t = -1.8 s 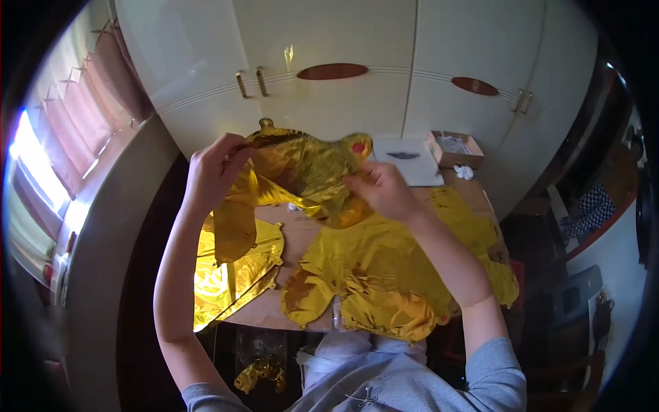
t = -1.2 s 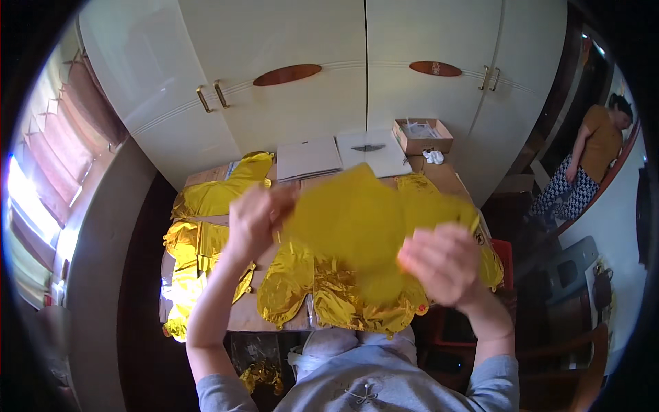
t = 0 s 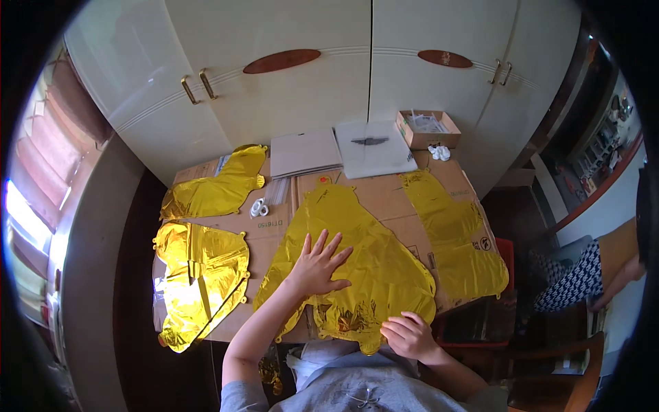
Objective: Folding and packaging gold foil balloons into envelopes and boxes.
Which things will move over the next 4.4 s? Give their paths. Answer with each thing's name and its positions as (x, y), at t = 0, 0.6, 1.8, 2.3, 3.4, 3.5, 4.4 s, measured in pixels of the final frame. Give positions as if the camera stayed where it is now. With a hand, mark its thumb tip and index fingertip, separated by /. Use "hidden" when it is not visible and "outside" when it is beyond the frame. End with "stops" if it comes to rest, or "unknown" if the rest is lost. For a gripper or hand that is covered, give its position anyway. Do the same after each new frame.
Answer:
small gold foil balloon: (362, 291) (361, 294) (361, 294) (361, 294) (372, 303) (374, 302) (364, 299)
left hand: (349, 284)/(349, 247) (348, 287)/(346, 249) (349, 285)/(339, 255) (347, 281)/(333, 251) (352, 287)/(356, 259) stops
right hand: (387, 335)/(386, 331) (387, 295)/(391, 282) (366, 260)/(362, 248) (363, 270)/(355, 231) (413, 336)/(411, 332) (412, 328)/(410, 326) (389, 329)/(390, 324)

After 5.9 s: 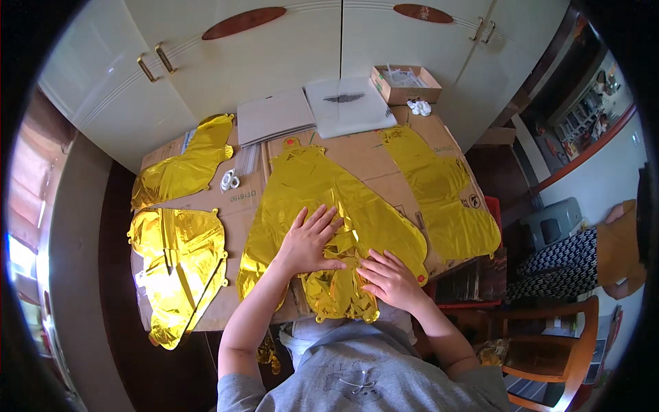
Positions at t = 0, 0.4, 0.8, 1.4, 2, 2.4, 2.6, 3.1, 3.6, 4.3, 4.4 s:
right hand: (364, 289)/(360, 270) (364, 295)/(358, 263) (368, 298)/(355, 252) (368, 291)/(363, 261) (375, 305)/(367, 287) (378, 302)/(371, 299) (378, 304)/(374, 303) (368, 282)/(365, 272) (363, 263)/(358, 237) (367, 254)/(364, 226) (367, 254)/(364, 226)

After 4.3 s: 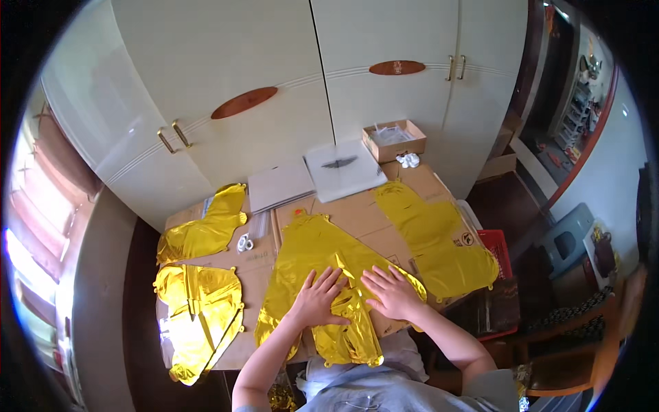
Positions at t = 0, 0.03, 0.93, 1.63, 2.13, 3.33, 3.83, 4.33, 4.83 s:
left hand: (348, 323)/(343, 277) (348, 322)/(343, 277) (347, 326)/(343, 280) (350, 320)/(346, 274) (350, 320)/(346, 275) (349, 321)/(344, 276) (350, 321)/(341, 273) (349, 318)/(341, 272) (322, 348)/(299, 299)
right hand: (368, 301)/(364, 277) (368, 301)/(364, 277) (367, 299)/(364, 274) (364, 298)/(362, 276) (353, 274)/(347, 264) (446, 220)/(450, 201) (446, 219)/(448, 201) (459, 215)/(469, 189) (507, 270)/(518, 284)

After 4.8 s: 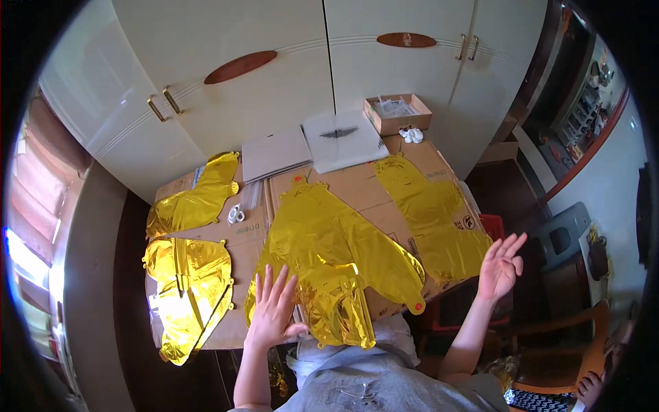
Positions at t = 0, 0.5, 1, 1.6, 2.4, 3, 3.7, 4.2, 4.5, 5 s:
large gold foil balloon: (319, 239) (319, 239) (319, 239) (319, 239) (319, 239) (319, 239) (320, 236) (313, 242) (316, 245) (308, 252)
left hand: (315, 330)/(293, 275) (343, 340)/(336, 304) (347, 331)/(343, 302) (342, 327)/(341, 302) (353, 311)/(344, 258) (343, 307)/(337, 257) unknown
right hand: (509, 261)/(519, 278) (529, 274)/(520, 290) (487, 283)/(483, 298) (492, 273)/(494, 285) (509, 271)/(504, 289) (515, 274)/(508, 292) (414, 280)/(428, 261) (365, 299)/(368, 284) (327, 304)/(330, 294) (316, 306)/(312, 297)

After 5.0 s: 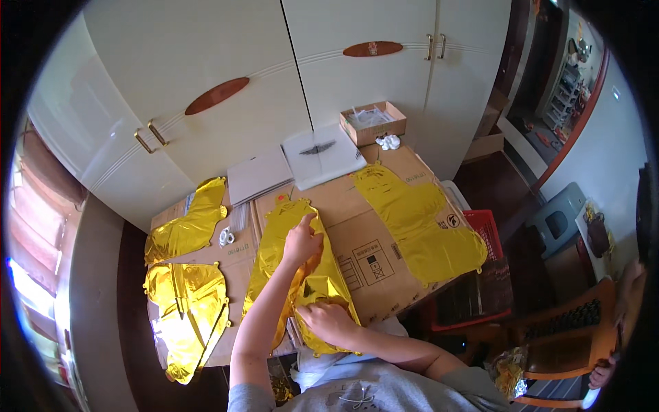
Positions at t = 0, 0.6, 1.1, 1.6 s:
left hand: (321, 236)/(312, 214) (315, 242)/(310, 224) (318, 243)/(312, 221) (334, 251)/(324, 225)
right hand: (309, 318)/(303, 310) (340, 283)/(336, 267) (344, 287)/(339, 273) (345, 288)/(340, 274)

